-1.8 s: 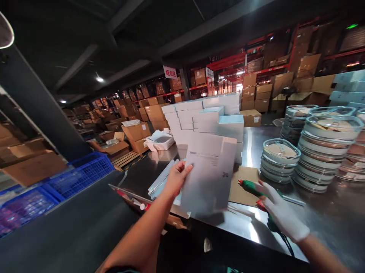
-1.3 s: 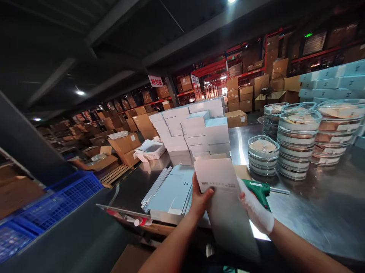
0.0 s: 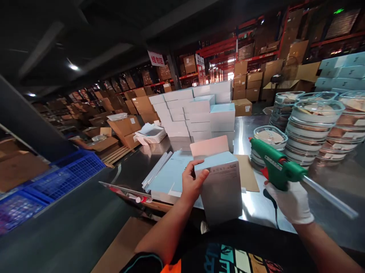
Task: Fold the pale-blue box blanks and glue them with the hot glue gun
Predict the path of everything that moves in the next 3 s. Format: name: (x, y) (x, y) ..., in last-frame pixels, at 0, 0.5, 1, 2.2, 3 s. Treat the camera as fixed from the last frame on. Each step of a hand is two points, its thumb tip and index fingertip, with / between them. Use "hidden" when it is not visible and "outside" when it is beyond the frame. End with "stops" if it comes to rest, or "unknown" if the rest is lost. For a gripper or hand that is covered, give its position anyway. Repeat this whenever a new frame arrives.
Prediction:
pale-blue cardboard box: (220, 186) (226, 171) (226, 186) (224, 164) (227, 158)
green hot glue gun: (277, 162) (268, 172) (260, 180) (260, 184) (260, 184)
clear lidded food container: (270, 137) (270, 137) (270, 137) (270, 139) (275, 143)
left hand: (208, 170)/(203, 163) (228, 178)/(218, 166) (215, 169)/(210, 162) (206, 161)/(195, 140) (221, 180)/(212, 168)

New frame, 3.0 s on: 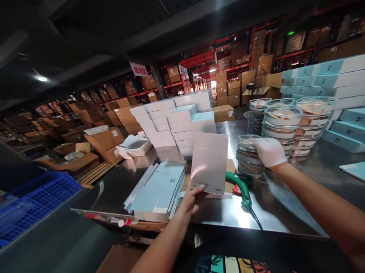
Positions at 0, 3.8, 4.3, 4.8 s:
pale-blue cardboard box: (209, 164) (205, 191) stops
green hot glue gun: (240, 185) hidden (239, 173) (242, 181)
left hand: (204, 187)/(197, 175) (201, 190)/(194, 181) (195, 186)/(191, 180) (196, 189)/(196, 181)

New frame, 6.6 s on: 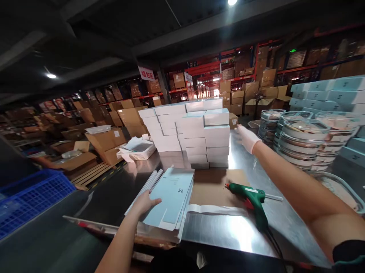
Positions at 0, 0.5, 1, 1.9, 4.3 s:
pale-blue cardboard box: hidden (215, 196) (233, 205) (230, 216) (228, 218)
green hot glue gun: (251, 198) (251, 198) (251, 198) (251, 198) (255, 187)
right hand: (234, 123)/(233, 129) (250, 192)/(230, 178) unknown

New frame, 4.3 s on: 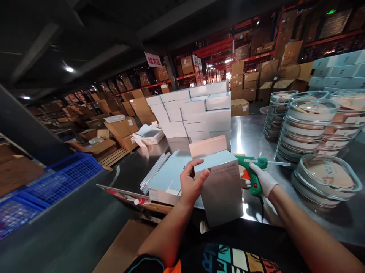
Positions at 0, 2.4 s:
pale-blue cardboard box: (219, 186) (323, 174)
green hot glue gun: (252, 167) (249, 177)
left hand: (208, 169)/(202, 162) (288, 193)/(281, 179)
right hand: (247, 161)/(246, 172) outside

